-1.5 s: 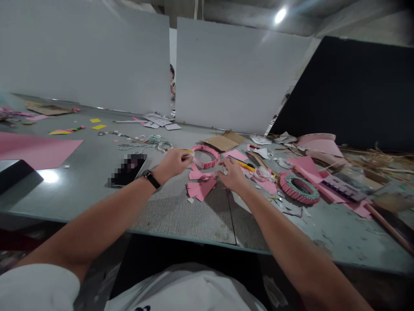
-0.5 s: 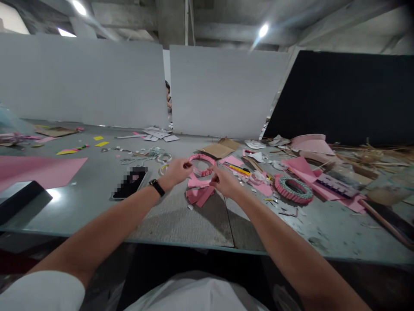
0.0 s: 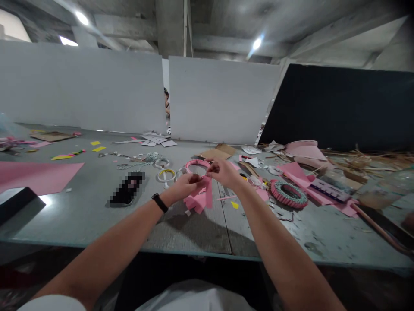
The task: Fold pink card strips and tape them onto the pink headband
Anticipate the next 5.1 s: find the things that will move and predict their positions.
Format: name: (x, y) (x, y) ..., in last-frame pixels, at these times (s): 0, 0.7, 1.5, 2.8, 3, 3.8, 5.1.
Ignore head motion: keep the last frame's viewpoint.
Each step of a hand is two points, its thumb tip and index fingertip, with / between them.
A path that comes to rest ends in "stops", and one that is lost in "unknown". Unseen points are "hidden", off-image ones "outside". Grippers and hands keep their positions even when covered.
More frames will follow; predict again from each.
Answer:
white tape roll with yellow core: (166, 175) (166, 175) (166, 175) (166, 175) (166, 175) (166, 175) (172, 185)
pink card strip: (208, 191) (197, 183) (197, 188) (193, 192) (194, 193) (199, 185) hidden
left hand: (208, 182)/(202, 188) (200, 178)/(198, 180) (206, 178)/(203, 179) (204, 185)/(198, 190) (202, 185)/(198, 190) (189, 182)/(189, 183) (176, 174)/(174, 176)
right hand: (207, 176)/(202, 164) (210, 168)/(206, 169) (211, 170)/(201, 172) (199, 180)/(199, 174) (200, 180)/(200, 176) (207, 182)/(209, 184) (199, 186)/(199, 183)

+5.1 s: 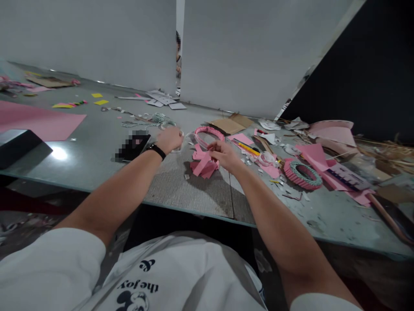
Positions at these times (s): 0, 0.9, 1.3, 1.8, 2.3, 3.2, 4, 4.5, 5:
white tape roll with yellow core: (177, 147) (214, 135) (211, 133) (213, 133) (211, 131) (210, 133) (209, 131) stops
pink card strip: (203, 162) (212, 152) (210, 153) (209, 153) (207, 154) stops
left hand: (182, 138)/(180, 139) (215, 146)/(214, 140) (214, 142)/(213, 139) (215, 143)/(214, 140) (215, 144)/(213, 141) (213, 146)/(215, 146) (209, 146)/(214, 146) (210, 147)/(212, 149) (211, 148)/(209, 150)
right hand: (206, 153)/(207, 149) (221, 142)/(214, 131) (217, 145)/(212, 141) (214, 146)/(212, 138) (212, 145)/(211, 136) (212, 143)/(217, 137) (213, 143)/(215, 137) (212, 143)/(216, 143) (211, 143)/(214, 139)

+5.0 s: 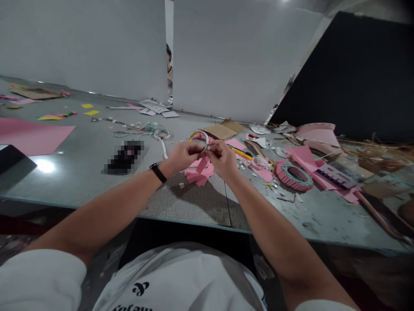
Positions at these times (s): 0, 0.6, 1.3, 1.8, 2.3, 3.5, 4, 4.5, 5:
white tape roll with yellow core: (199, 142) (201, 143) (199, 141) (200, 144) (200, 147) (200, 148) (195, 142) (174, 150) (166, 148)
pink card strip: (202, 164) (201, 164) (219, 163) (210, 158) hidden hidden hidden (218, 163) (216, 162)
left hand: (204, 156)/(203, 158) (202, 152)/(207, 153) (200, 148)/(203, 146) (201, 152)/(206, 152) unknown
right hand: (205, 151)/(208, 146) (206, 151)/(207, 145) (215, 146)/(221, 143) (205, 153)/(207, 153) (206, 159)/(205, 160) (206, 157)/(203, 158) (215, 155)/(212, 158) (220, 140)/(214, 143) (223, 139)/(212, 140)

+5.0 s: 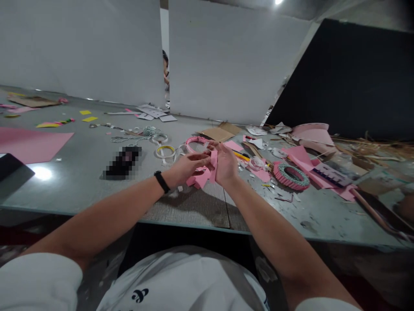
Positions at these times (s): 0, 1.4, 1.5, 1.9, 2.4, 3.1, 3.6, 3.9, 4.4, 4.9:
pink card strip: (213, 165) (198, 161) (198, 161) (200, 163) (201, 165) (201, 167) (196, 162) (200, 163) hidden hidden
left hand: (213, 159)/(210, 161) (201, 155)/(200, 158) unknown
right hand: (219, 142)/(208, 143) (215, 141)/(203, 150) (215, 141)/(203, 150) (216, 141)/(205, 149) (209, 146)/(204, 150) (201, 153)/(203, 149) (200, 156)/(203, 151) (210, 155)/(212, 153) (207, 156)/(208, 158) (203, 158)/(203, 161)

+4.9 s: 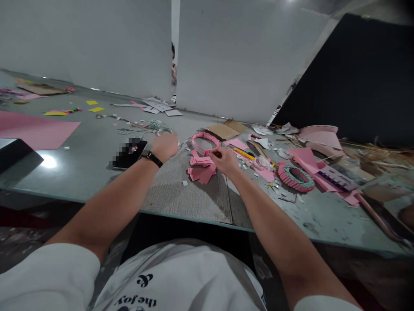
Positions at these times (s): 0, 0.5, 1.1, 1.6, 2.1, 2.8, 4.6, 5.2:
white tape roll with yellow core: (174, 148) (211, 139) (211, 140) (214, 138) (210, 140) (203, 145) hidden (171, 145)
left hand: (173, 147)/(175, 149) (211, 147)/(214, 143) (212, 156)/(219, 142) (213, 156)/(210, 154) (211, 155)/(209, 156) (211, 150)/(203, 155) unknown
right hand: (208, 154)/(209, 156) (202, 151)/(208, 133) (208, 145)/(211, 135) (218, 142)/(219, 134) (210, 147)/(217, 144) (215, 146)/(215, 142) (214, 163)/(212, 142) (215, 146)/(219, 134)

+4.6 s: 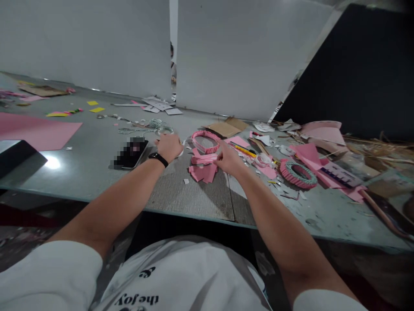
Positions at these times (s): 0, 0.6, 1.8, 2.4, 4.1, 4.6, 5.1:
pink card strip: (206, 158) (210, 152) (209, 150) (204, 155) (199, 162) (204, 157) (205, 157)
right hand: (215, 162)/(212, 140) (215, 144)/(219, 132) (222, 139)/(210, 139) (215, 145)/(208, 142) (205, 151)/(205, 145) (216, 153)/(218, 151) (217, 151)/(218, 155)

